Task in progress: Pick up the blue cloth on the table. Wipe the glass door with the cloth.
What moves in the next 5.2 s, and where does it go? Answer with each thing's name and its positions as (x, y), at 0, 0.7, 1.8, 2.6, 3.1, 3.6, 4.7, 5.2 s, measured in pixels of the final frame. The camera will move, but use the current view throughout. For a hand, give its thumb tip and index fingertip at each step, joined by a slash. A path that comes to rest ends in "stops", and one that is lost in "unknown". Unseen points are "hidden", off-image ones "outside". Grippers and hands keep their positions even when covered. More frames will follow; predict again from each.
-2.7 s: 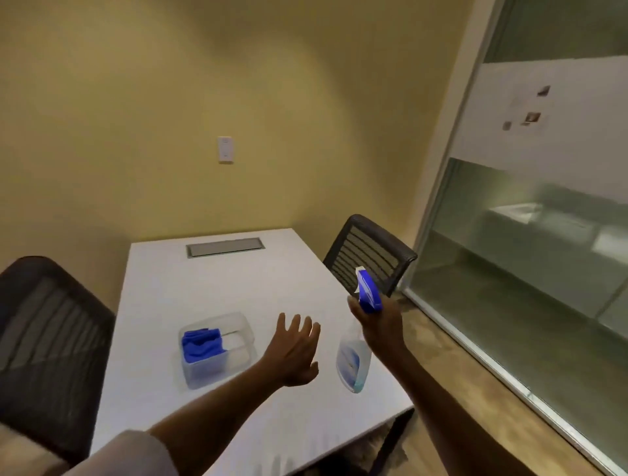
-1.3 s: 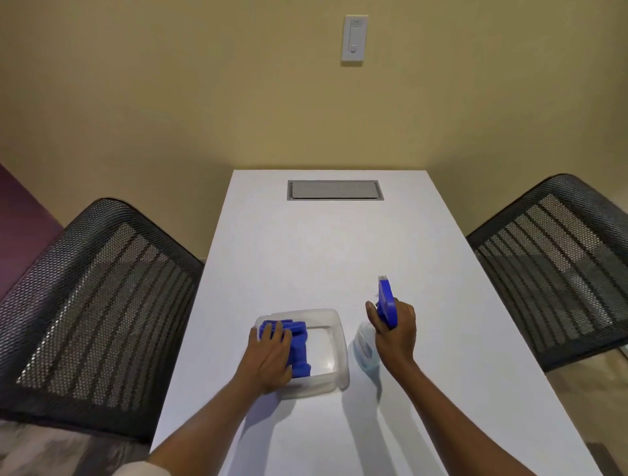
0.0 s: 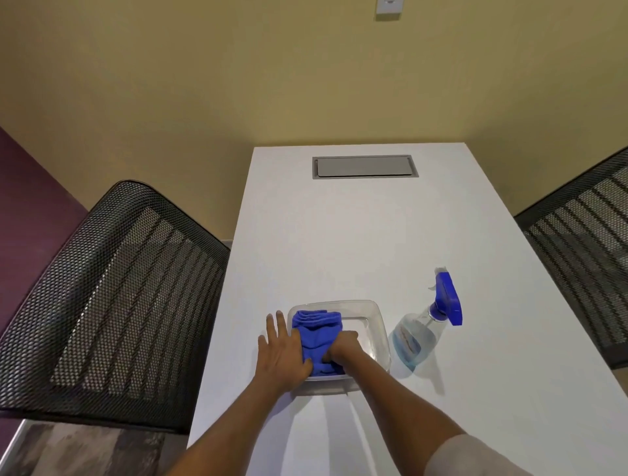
blue cloth: (317, 340) (321, 335) outside hidden hidden hidden hidden hidden
left hand: (309, 356)/(294, 323) (325, 359)/(306, 309) outside unknown
right hand: (314, 353)/(340, 341) (323, 317)/(323, 315) outside unknown

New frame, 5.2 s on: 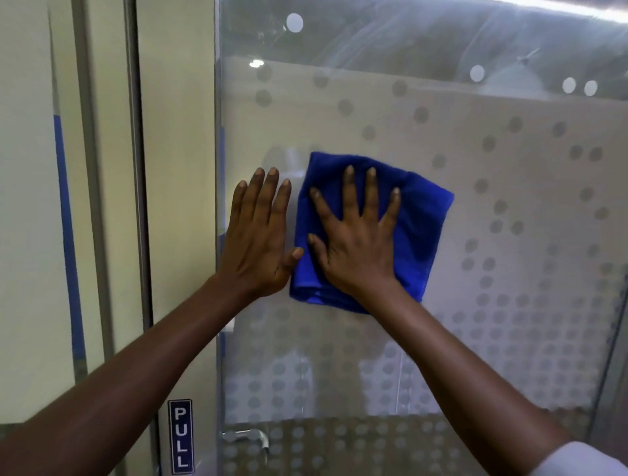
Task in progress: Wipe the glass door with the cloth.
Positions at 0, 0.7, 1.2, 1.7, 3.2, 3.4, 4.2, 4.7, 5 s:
blue cloth: (371, 233) (425, 300) (353, 257) (422, 352) (400, 228) (364, 236) (413, 222) (365, 315) (369, 318)
left hand: (310, 235)/(285, 179) (318, 246)/(289, 190) (317, 253)/(282, 187) (320, 251)/(289, 189) (312, 246)/(285, 186) (315, 245)/(280, 185) (315, 243)/(285, 188) (307, 254)/(281, 215) (322, 301)/(295, 275)
right hand: (310, 231)/(320, 186) (373, 287)/(390, 247) (297, 252)/(315, 206) (373, 345)/(392, 305) (344, 208)/(373, 165) (302, 239)/(315, 188) (360, 203)/(390, 161) (314, 322)/(324, 273) (352, 310)/(333, 277)

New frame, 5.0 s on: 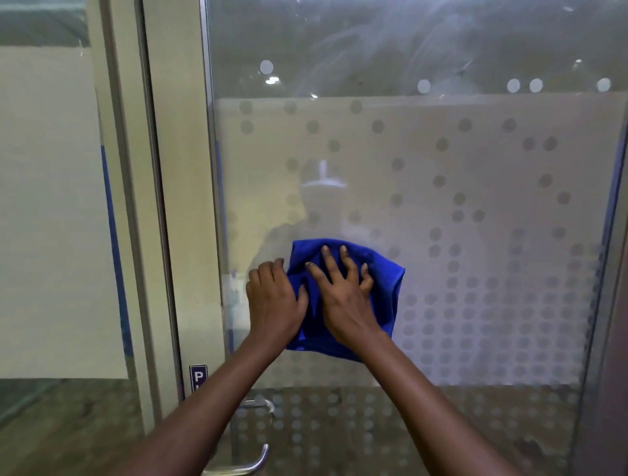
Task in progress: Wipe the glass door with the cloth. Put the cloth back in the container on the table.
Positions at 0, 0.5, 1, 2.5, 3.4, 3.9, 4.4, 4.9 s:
blue cloth: (341, 297) (332, 312) (239, 410) hidden hidden hidden hidden hidden
left hand: (301, 284)/(280, 264) (301, 287)/(301, 287) (206, 346)/(203, 362) unknown
right hand: (325, 291)/(311, 265) (370, 289)/(385, 263) (278, 349)/(291, 360) unknown

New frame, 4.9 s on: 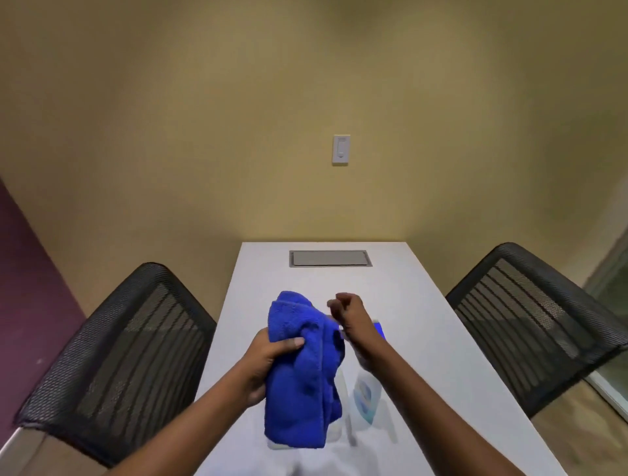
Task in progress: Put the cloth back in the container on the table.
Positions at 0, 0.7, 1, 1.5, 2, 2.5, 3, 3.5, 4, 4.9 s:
clear spray bottle with blue trigger: (369, 383) (369, 383) (369, 383) (369, 383) (369, 383) (369, 383) (369, 383) (369, 383) (368, 360) (335, 347)
blue cloth: (302, 371) (287, 381) (289, 381) (292, 386) (288, 399) (288, 398) (299, 399) stops
left hand: (308, 343)/(311, 328) (285, 347)/(283, 336) (282, 353)/(279, 339) (281, 386)/(277, 365) (275, 394)/(276, 387) (281, 398)/(282, 373) (293, 404)/(286, 374) (304, 400)/(290, 372) stops
right hand: (323, 300)/(330, 303) (285, 369)/(288, 348) (285, 368)/(289, 352) (286, 384)/(287, 374) (285, 396)/(292, 389) (283, 414)/(283, 387) (306, 382)/(316, 369) (356, 379)/(393, 370) (361, 372)/(379, 370) (326, 359)/(347, 357)

